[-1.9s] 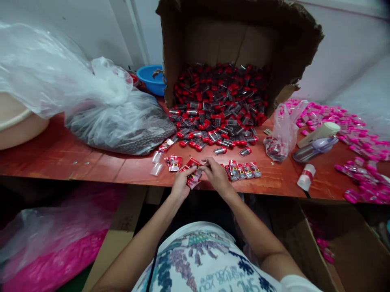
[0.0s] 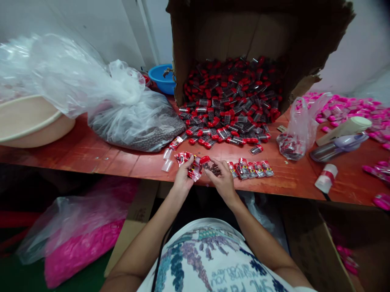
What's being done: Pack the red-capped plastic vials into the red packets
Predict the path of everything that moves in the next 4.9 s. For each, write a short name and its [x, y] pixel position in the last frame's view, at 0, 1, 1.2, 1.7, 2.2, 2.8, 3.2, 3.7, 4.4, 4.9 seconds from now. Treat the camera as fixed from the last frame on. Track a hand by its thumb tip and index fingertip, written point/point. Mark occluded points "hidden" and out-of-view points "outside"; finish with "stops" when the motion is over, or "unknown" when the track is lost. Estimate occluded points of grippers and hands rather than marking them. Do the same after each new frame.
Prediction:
stack of red packets: [194, 170] [192, 162] [194, 162] [197, 161] [198, 161] [199, 161] [200, 162] [205, 168] [212, 170] [205, 171]
red-capped plastic vial: [210, 165] [210, 170] [211, 170] [213, 169] [213, 169] [213, 169] [214, 168] [216, 170] [234, 162] [233, 166]
left hand: [194, 157]/[193, 157] [205, 163]/[199, 160] [207, 168]/[201, 161] [206, 166]/[201, 160] [207, 167]/[204, 163] [209, 167]/[206, 163] [208, 168]/[207, 162] [213, 171]/[210, 169] [219, 166]/[216, 160] [209, 160]/[207, 161]
right hand: [208, 170]/[210, 158] [206, 174]/[211, 161] [208, 174]/[212, 163] [210, 173]/[211, 165] [209, 173]/[210, 166] [209, 172]/[212, 161] [210, 173]/[212, 163] [216, 176]/[215, 166] [223, 167]/[221, 160] [255, 148]/[261, 148]

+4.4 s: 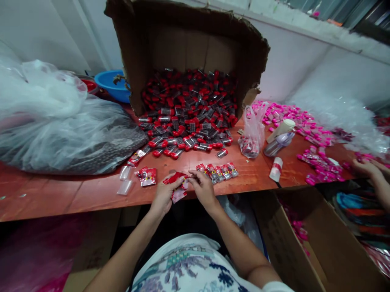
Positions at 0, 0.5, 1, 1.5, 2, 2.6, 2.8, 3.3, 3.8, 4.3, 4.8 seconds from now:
stack of red packets: [177, 185] [169, 188] [165, 186] [165, 186] [160, 179] [157, 180] [156, 179] [155, 183] stops
red-capped plastic vial: [222, 152] [221, 154] [208, 156] [182, 178] [180, 183] [179, 190] stops
left hand: [184, 179]/[181, 173] [173, 175]/[172, 175] [167, 173]/[166, 173] [166, 173]/[163, 174] [171, 177]/[166, 174] [171, 184]/[167, 172] [168, 181]/[163, 174] [168, 183]/[164, 171] [166, 183]/[162, 171] [167, 185]/[165, 173] [170, 187]/[165, 181]
right hand: [189, 180]/[186, 172] [220, 153]/[226, 153] [210, 162]/[210, 153] [185, 185]/[187, 175] [181, 191]/[184, 179] [180, 195]/[180, 185] stops

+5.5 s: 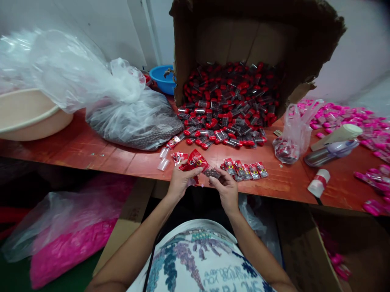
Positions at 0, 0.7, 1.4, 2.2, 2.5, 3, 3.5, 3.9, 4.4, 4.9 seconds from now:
left hand: [202, 169]/[197, 162] [203, 168]/[198, 163] [199, 164]/[199, 162] [202, 168]/[197, 162] [204, 172]/[202, 161] [204, 170]/[198, 155] [206, 170]/[202, 163] [205, 172]/[201, 168] stops
right hand: [212, 178]/[214, 169] [209, 180]/[211, 173] [212, 176]/[215, 169] [209, 179]/[212, 171] [206, 182]/[209, 175] [208, 180]/[211, 174] [208, 179]/[210, 172] [209, 177]/[211, 171] [208, 179]/[210, 168] [207, 180]/[210, 166]

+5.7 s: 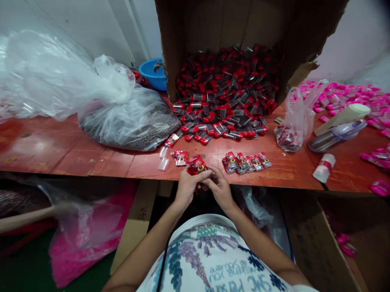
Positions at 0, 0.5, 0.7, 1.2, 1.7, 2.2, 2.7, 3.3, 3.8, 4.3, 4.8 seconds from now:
stack of red packets: [194, 168] [194, 171] [190, 174] [191, 173] [182, 172] [186, 173] [181, 172] [186, 173] [187, 175] [190, 176] [198, 181]
red-capped plastic vial: [203, 167] [204, 169] [203, 168] [203, 167] [202, 168] [201, 170] [200, 172] [200, 171] [201, 172] [199, 171] [215, 162]
left hand: [209, 172]/[203, 169] [209, 174]/[205, 171] [202, 167]/[202, 168] [203, 169]/[202, 169] [191, 164]/[190, 168] [202, 173]/[195, 164] [194, 170]/[189, 168] [201, 175]/[194, 165] [201, 178]/[195, 163] [203, 178]/[200, 171] [208, 170]/[206, 167]
right hand: [205, 179]/[206, 166] [205, 181]/[207, 166] [206, 180]/[206, 165] [208, 178]/[206, 165] [210, 177]/[208, 165] [206, 182]/[207, 168] [209, 182]/[204, 171] [205, 183]/[207, 167] [206, 181]/[205, 168] [206, 180]/[205, 172] [225, 169]/[224, 163]

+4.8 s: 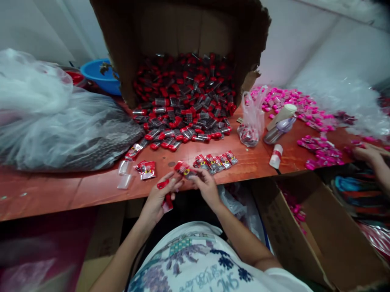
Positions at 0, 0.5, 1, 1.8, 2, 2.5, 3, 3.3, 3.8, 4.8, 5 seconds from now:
stack of red packets: [165, 195] [176, 180] [157, 177] [151, 177] [155, 176] [151, 169] [153, 167] [152, 166] [152, 169] [165, 180] [166, 178]
red-capped plastic vial: [185, 170] [199, 166] stops
red-capped plastic vial: [166, 144] [166, 144] [166, 144] [168, 167] [168, 168] [170, 171] [175, 169] [173, 171] [169, 171] [204, 159] [201, 165]
left hand: [175, 181]/[174, 177] [181, 174]/[178, 166] [162, 170]/[159, 167] [154, 165]/[151, 164] [158, 165]/[156, 163] [160, 165]/[157, 165] [166, 168]/[163, 166] [164, 167]/[160, 166] [166, 171]/[161, 169] [172, 172]/[170, 164] [172, 171]/[171, 164]
right hand: [193, 177]/[193, 170] [197, 174]/[195, 167] [170, 165]/[162, 160] [169, 165]/[167, 161] [168, 167]/[166, 162] [168, 171]/[166, 166] [172, 169]/[173, 166] [170, 175]/[171, 165] [168, 177]/[169, 166] [209, 162]/[209, 158] [218, 161]/[220, 155]

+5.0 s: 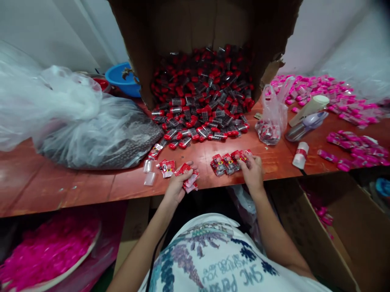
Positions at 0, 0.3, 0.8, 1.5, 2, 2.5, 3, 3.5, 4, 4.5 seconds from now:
stack of red packets: [188, 178] [185, 174] [167, 176] [168, 177] [173, 177] [170, 174] [169, 171] [168, 173] stops
red-capped plastic vial: [185, 143] [185, 143] [182, 146] [191, 171] [190, 173] [187, 176] [189, 175] [190, 176] stops
left hand: [193, 172]/[191, 164] [191, 169]/[186, 165] [169, 166]/[166, 166] [171, 165]/[170, 168] [175, 164]/[172, 166] [176, 165]/[173, 167] [181, 171]/[175, 167] [180, 173]/[172, 163] [179, 174]/[171, 165] [183, 176]/[176, 165]
right hand: [238, 161]/[239, 155] [193, 171]/[190, 162] [187, 149]/[181, 145] [192, 171]/[191, 164] [190, 177]/[188, 168] [186, 182]/[184, 170] [191, 180]/[190, 171] [193, 181]/[189, 171] [195, 182]/[190, 171] [195, 183]/[191, 172]

